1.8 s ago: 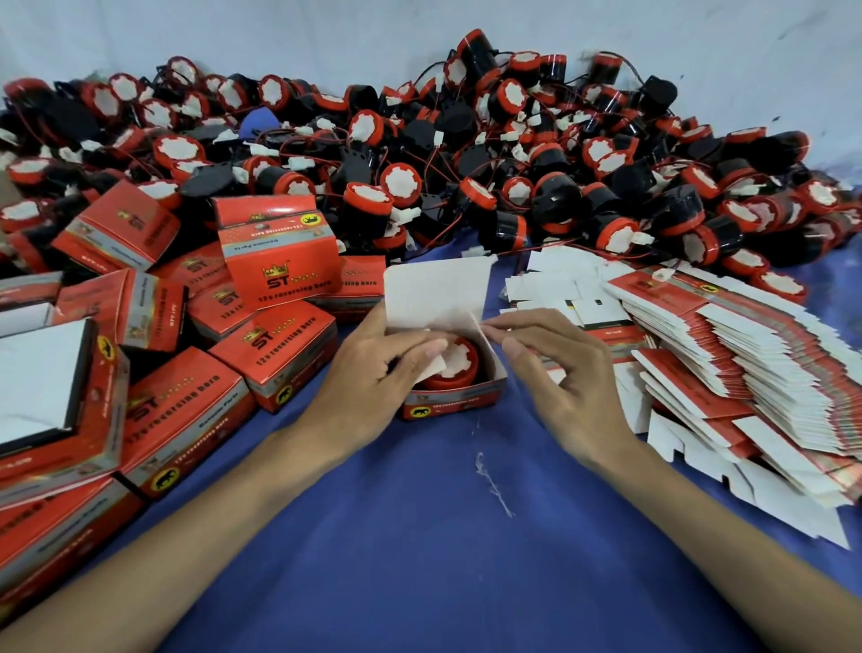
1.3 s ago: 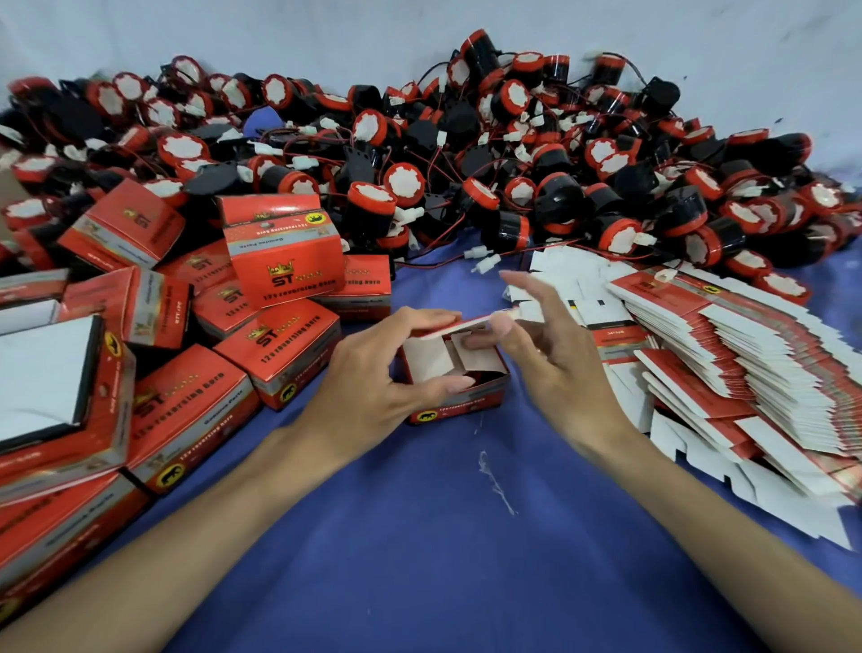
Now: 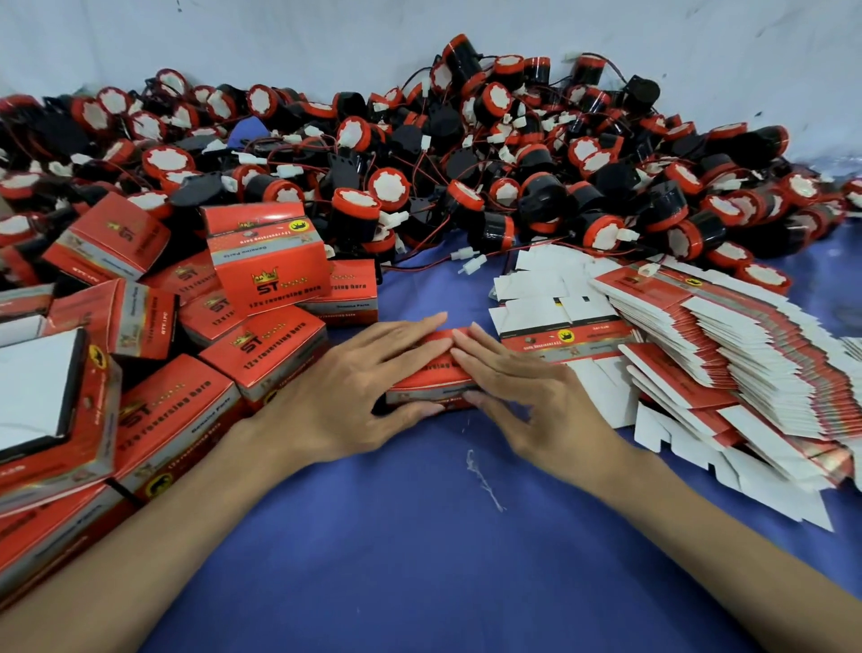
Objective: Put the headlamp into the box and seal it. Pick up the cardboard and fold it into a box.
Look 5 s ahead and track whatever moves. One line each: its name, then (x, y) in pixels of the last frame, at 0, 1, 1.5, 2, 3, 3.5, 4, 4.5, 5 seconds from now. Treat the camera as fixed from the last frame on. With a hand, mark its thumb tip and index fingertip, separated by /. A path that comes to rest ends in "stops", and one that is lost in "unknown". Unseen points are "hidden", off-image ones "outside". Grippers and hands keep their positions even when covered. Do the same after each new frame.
red cardboard box: hidden hidden (475, 348) (455, 365) (460, 365) (471, 379) (479, 413) (470, 423) (465, 404)
left hand: (438, 397)/(445, 334) (420, 364)/(437, 358) (402, 339)/(376, 275) (401, 329)/(426, 321) (438, 387)/(475, 346) (404, 404)/(415, 348) (414, 401)/(451, 391) (406, 395)/(429, 392) (445, 331)/(444, 306)
right hand: (468, 391)/(453, 346) (610, 301)/(599, 293) (563, 360)/(525, 354) (531, 376)/(504, 387) (432, 440)/(472, 281) unknown

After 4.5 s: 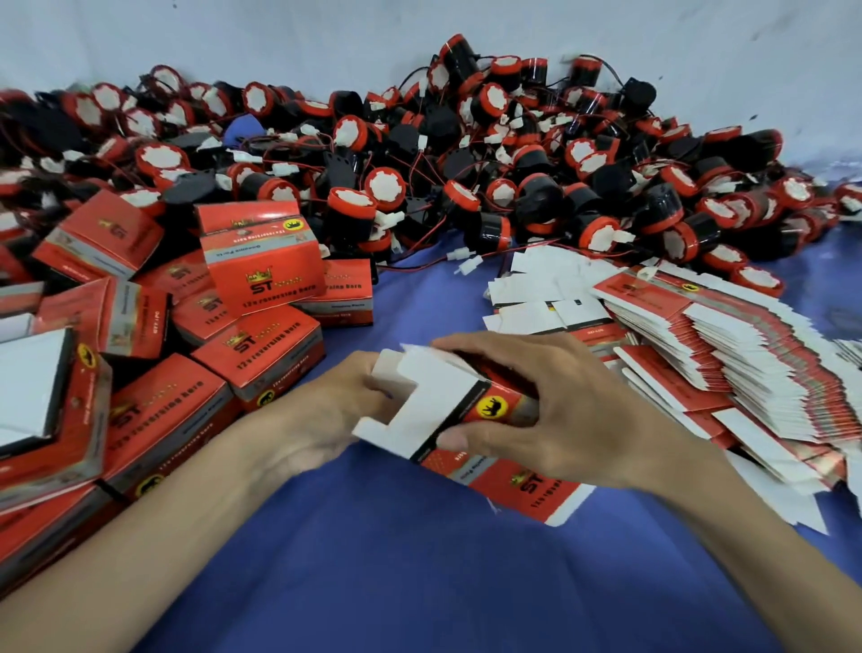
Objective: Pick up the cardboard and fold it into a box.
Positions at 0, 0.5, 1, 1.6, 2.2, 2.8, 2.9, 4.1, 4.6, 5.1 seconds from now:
red cardboard box: (465, 424) (459, 406) (453, 426) (437, 416) (447, 425) (441, 448) (444, 452) (433, 368) (443, 354) (465, 354)
left hand: (401, 396)/(424, 393) (439, 332)/(439, 307) (409, 330)/(399, 366) (391, 349)/(408, 294) (415, 331)/(457, 340) (406, 318)/(430, 372) (418, 323)/(439, 383) (392, 305)/(478, 334) (408, 321)/(462, 324) (485, 443)/(448, 282)
right hand: (433, 432)/(425, 342) (448, 351)/(446, 305) (508, 355)/(526, 329) (461, 363)/(472, 312) (489, 331)/(445, 334) (462, 365)/(444, 370) (463, 364)/(450, 388) (442, 396)/(427, 346) (433, 376)/(424, 343) (449, 389)/(464, 410)

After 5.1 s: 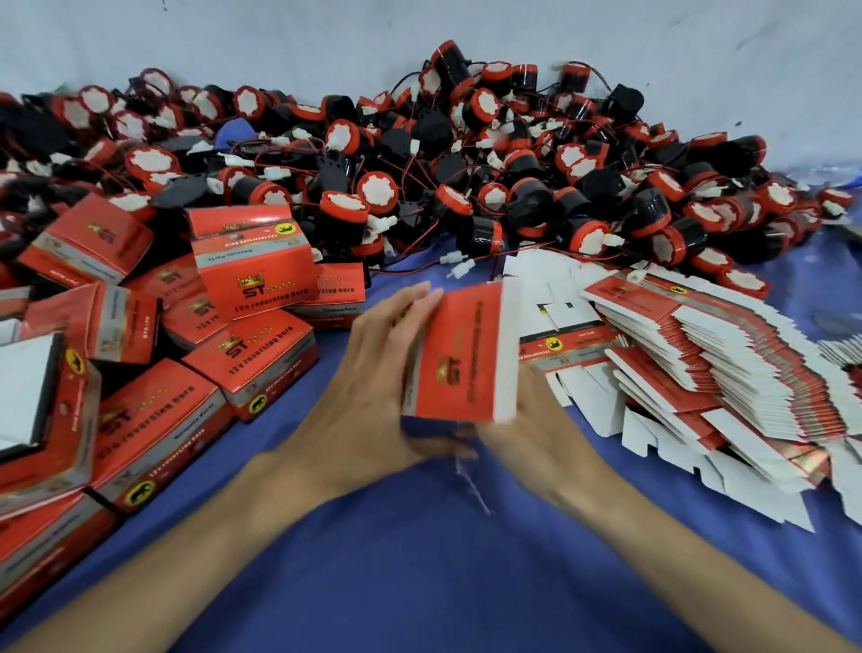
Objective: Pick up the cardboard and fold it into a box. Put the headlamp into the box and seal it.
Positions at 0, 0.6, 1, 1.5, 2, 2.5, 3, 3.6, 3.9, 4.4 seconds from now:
red cardboard box: (458, 357) (379, 341) (398, 343) (422, 391) (422, 389) (421, 388) (410, 367) (427, 363) stops
red and black headlamp: (342, 219) (337, 209) (556, 111) (411, 338) (418, 335) (415, 328) (404, 362) (412, 358) stops
left hand: (479, 446)/(441, 286) (371, 377)/(365, 302) (388, 387)/(389, 306) (397, 410)/(414, 328) (405, 414)/(405, 341) (407, 415)/(403, 337) (404, 379)/(414, 323) (436, 370)/(422, 322) (445, 383)/(433, 327) (441, 385)/(428, 328)
right hand: (443, 392)/(458, 413) (320, 243)/(329, 195) (512, 103)/(542, 103) (388, 394)/(379, 281) (387, 361)/(438, 322) (385, 356)/(420, 306) (413, 372)/(406, 339) (463, 299)/(469, 304) (411, 318)/(414, 314) (387, 325)/(398, 375)

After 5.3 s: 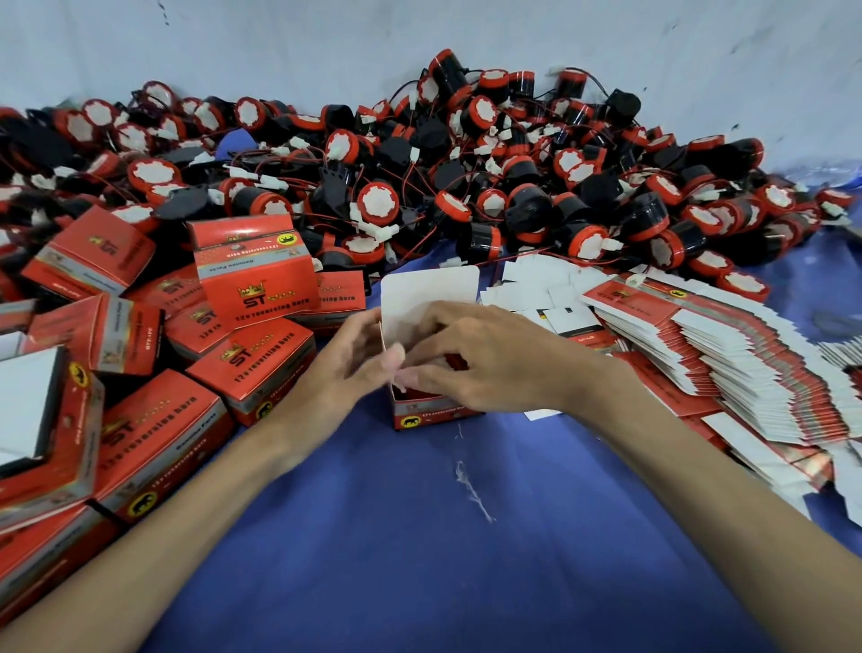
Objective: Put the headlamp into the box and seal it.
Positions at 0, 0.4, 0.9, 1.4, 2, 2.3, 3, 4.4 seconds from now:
left hand: (417, 353)/(409, 309) (409, 338)/(423, 327) (402, 341)/(420, 319) (417, 341)/(420, 340) (398, 339)/(419, 333) (393, 335)/(417, 337) (415, 365)/(434, 337) (427, 391)/(452, 347)
right hand: (393, 370)/(384, 375) (394, 360)/(381, 356) (394, 353)/(398, 342) (397, 370)/(399, 396) (538, 331)/(500, 277) (488, 366)/(453, 351) (465, 371)/(457, 347) (462, 385)/(463, 356)

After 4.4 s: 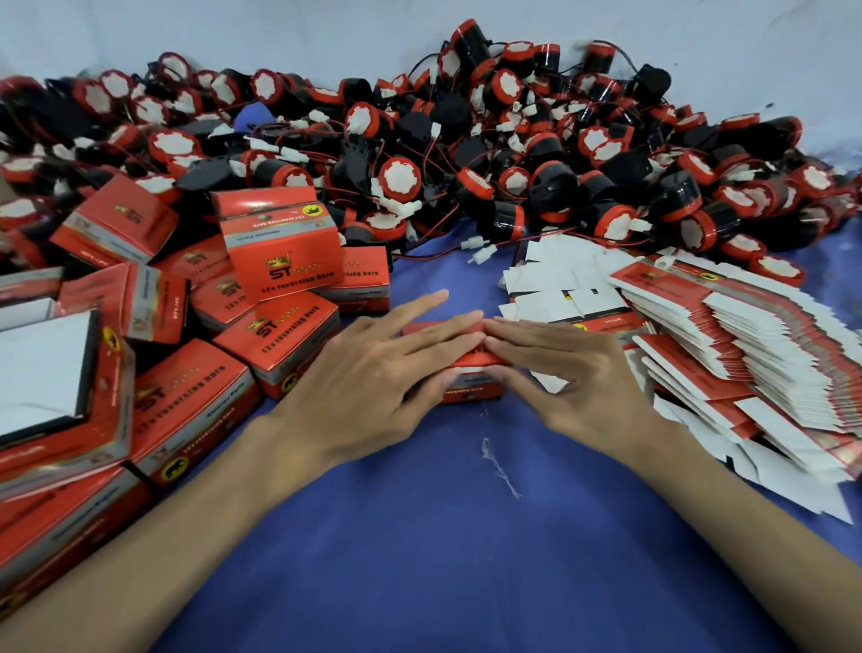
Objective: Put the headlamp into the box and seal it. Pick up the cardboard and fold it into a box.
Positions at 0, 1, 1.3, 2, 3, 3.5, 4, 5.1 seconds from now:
red cardboard box: (458, 364) (464, 354) (464, 351) (462, 337) (463, 336) (166, 134) hidden hidden
red cardboard box: (603, 326) (603, 326) (603, 326) (603, 326) (603, 326) (554, 343) (481, 407) (484, 435)
left hand: (454, 367)/(479, 324) (447, 363)/(450, 342) (450, 363)/(450, 346) (445, 344)/(442, 336) (448, 339)/(437, 270) (321, 229)/(265, 186) (438, 340)/(442, 322) (459, 407)/(491, 353)
right hand: (489, 363)/(490, 333) (501, 351)/(491, 330) (487, 365)/(490, 328) (498, 350)/(497, 320) (502, 351)/(484, 325) (540, 343)/(571, 317) (456, 444)/(447, 385) (428, 499)/(469, 299)

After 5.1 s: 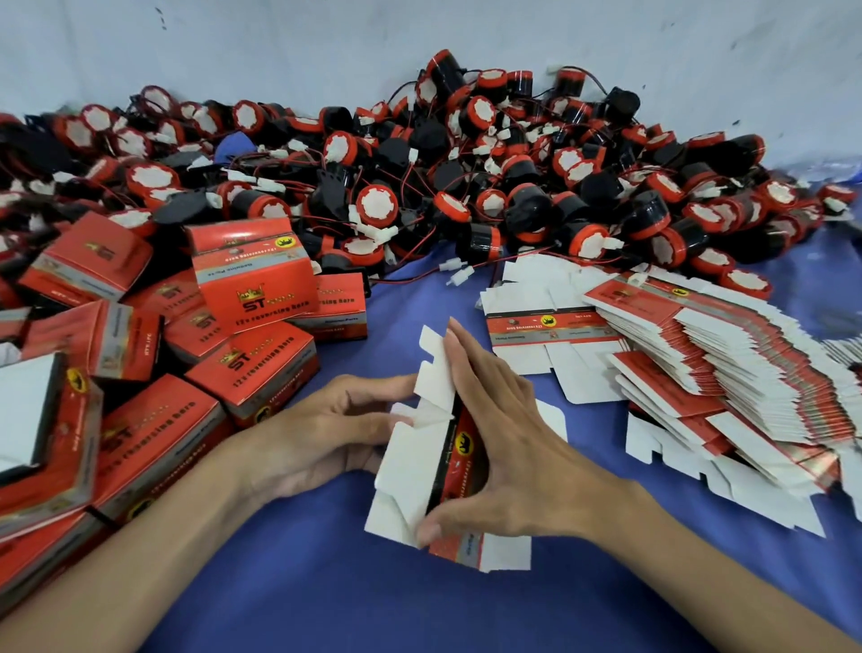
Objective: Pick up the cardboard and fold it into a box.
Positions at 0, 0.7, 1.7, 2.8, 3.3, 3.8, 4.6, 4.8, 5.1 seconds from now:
red cardboard box: (451, 464) (449, 447) (459, 404) (443, 407) (444, 414) (442, 427) (452, 453) stops
left hand: (429, 436)/(461, 379) (423, 396)/(467, 376) (417, 359)/(406, 336) (424, 369)/(401, 322) (402, 340)/(372, 341) (398, 343)/(430, 356) (424, 380)/(468, 390) (440, 379)/(455, 390) (461, 380)/(474, 403)
right hand: (401, 530)/(439, 325) (403, 495)/(438, 319) (441, 422)/(453, 310) (468, 366)/(462, 288) (462, 374)/(482, 313) (466, 366)/(442, 340) (470, 372)/(453, 383) (464, 372)/(466, 393) (454, 362)/(473, 392)

